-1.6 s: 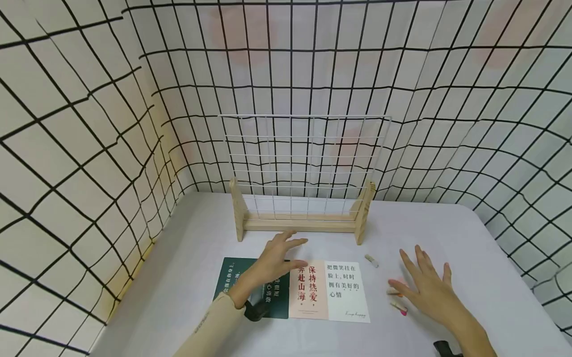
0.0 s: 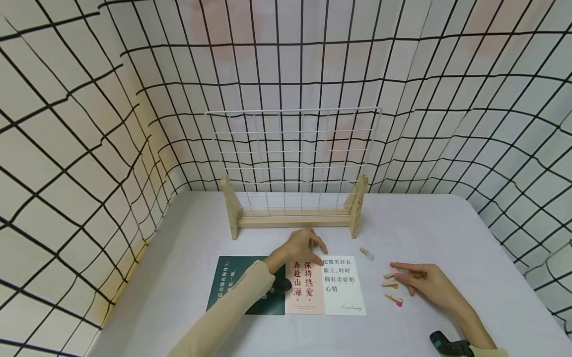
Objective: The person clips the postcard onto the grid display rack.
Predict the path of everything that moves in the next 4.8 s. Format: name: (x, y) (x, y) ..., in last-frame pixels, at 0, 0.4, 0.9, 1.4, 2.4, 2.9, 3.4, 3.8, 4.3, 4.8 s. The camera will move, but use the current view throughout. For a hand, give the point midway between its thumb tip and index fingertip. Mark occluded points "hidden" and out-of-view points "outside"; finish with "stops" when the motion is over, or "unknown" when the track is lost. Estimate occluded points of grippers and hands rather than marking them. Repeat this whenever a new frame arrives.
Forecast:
white postcard with black text: (343, 285) (343, 285) (343, 285) (342, 290) (343, 290) (343, 288) (344, 285) (345, 284) (338, 301) (339, 301)
wooden clip with light pink heart: (391, 275) (391, 274) (394, 273) (394, 272) (395, 272) (395, 273) (396, 274) (401, 267) stops
left hand: (329, 259) (328, 260) (328, 260) (329, 260) (332, 267) (331, 265) (332, 260) (330, 258) (331, 270) (328, 277)

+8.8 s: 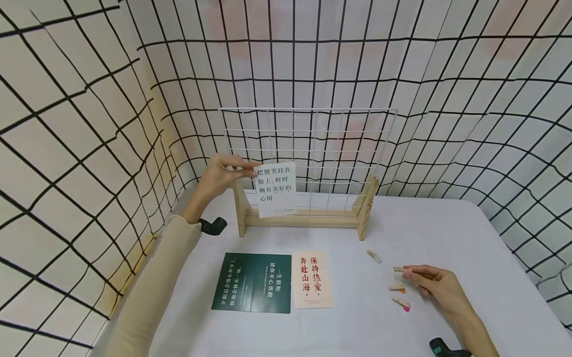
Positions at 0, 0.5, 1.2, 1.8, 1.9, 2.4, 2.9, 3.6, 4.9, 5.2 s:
white postcard with black text: (276, 190) (263, 168) (260, 156) stops
wooden clip with light pink heart: (401, 270) (389, 264) (335, 231) (297, 154) (291, 149) (279, 131) (277, 129) stops
left hand: (262, 171) (247, 149) (243, 136) (246, 136) (246, 135) (246, 133) (247, 133) (247, 132) (233, 146) (248, 172)
right hand: (409, 270) (394, 266) (342, 232) (305, 157) (299, 150) (287, 131) (283, 127) (284, 127) (304, 144) (330, 170)

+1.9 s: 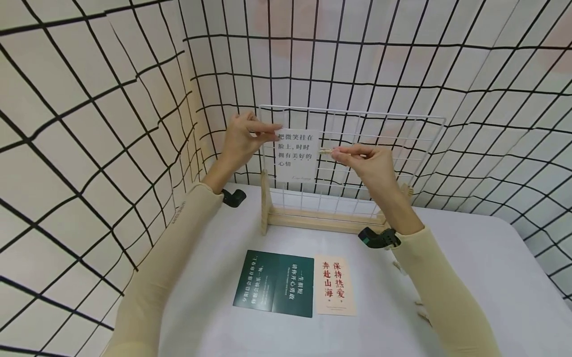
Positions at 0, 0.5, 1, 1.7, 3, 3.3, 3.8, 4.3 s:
wooden clip with light pink heart: (328, 151) (318, 132) (315, 130) stops
left hand: (284, 134) (284, 131) (284, 132) (285, 131) (271, 144) (283, 172) (321, 230) (326, 263)
right hand: (338, 153) (328, 132) (324, 129) (323, 128) (343, 146) (366, 175) (406, 233) (421, 264)

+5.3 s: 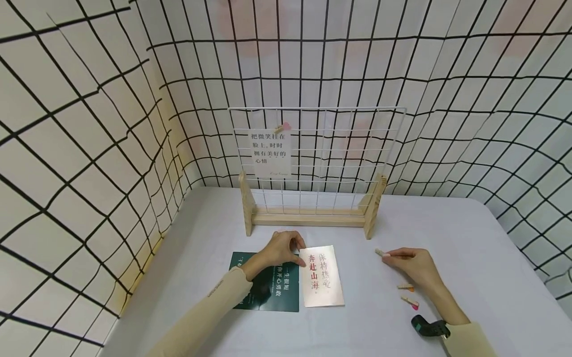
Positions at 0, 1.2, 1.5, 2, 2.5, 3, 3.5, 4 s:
pink postcard with red text: (321, 276) (323, 274) (323, 274) (325, 268) (324, 240) (327, 216) (336, 196) (345, 170)
wooden clip with white heart: (382, 254) (389, 255) (388, 255) (388, 255) (387, 252) (382, 235) (377, 203) (379, 166)
left hand: (309, 256) (310, 247) (310, 247) (309, 242) (309, 217) (315, 192) (323, 172) (333, 150)
right hand: (388, 256) (398, 252) (395, 254) (395, 254) (395, 251) (388, 237) (386, 206) (391, 167)

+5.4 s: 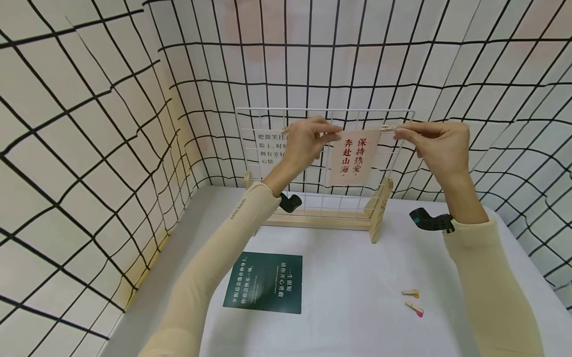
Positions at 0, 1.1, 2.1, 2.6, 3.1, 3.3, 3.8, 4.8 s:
left hand: (344, 134) (354, 132) (350, 140) (311, 176) (280, 222) (275, 244) (277, 259) (275, 256)
right hand: (401, 128) (399, 129) (399, 126) (415, 160) (413, 226) (411, 248) (413, 263) (415, 281)

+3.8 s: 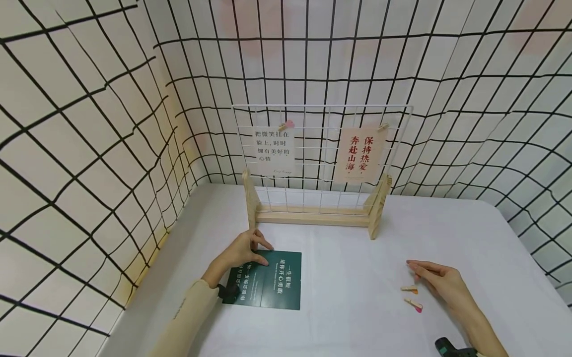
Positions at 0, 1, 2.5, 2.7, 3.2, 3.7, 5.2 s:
dark green postcard: (282, 280) (281, 275) (288, 272) (288, 273) (292, 261) (292, 247) (279, 205)
wooden clip with orange heart: (409, 290) (409, 289) (412, 272) stops
left hand: (275, 257) (272, 254) (275, 250) (275, 249) (273, 244) (269, 237) (256, 213)
right hand: (412, 262) (413, 280) (418, 272) stops

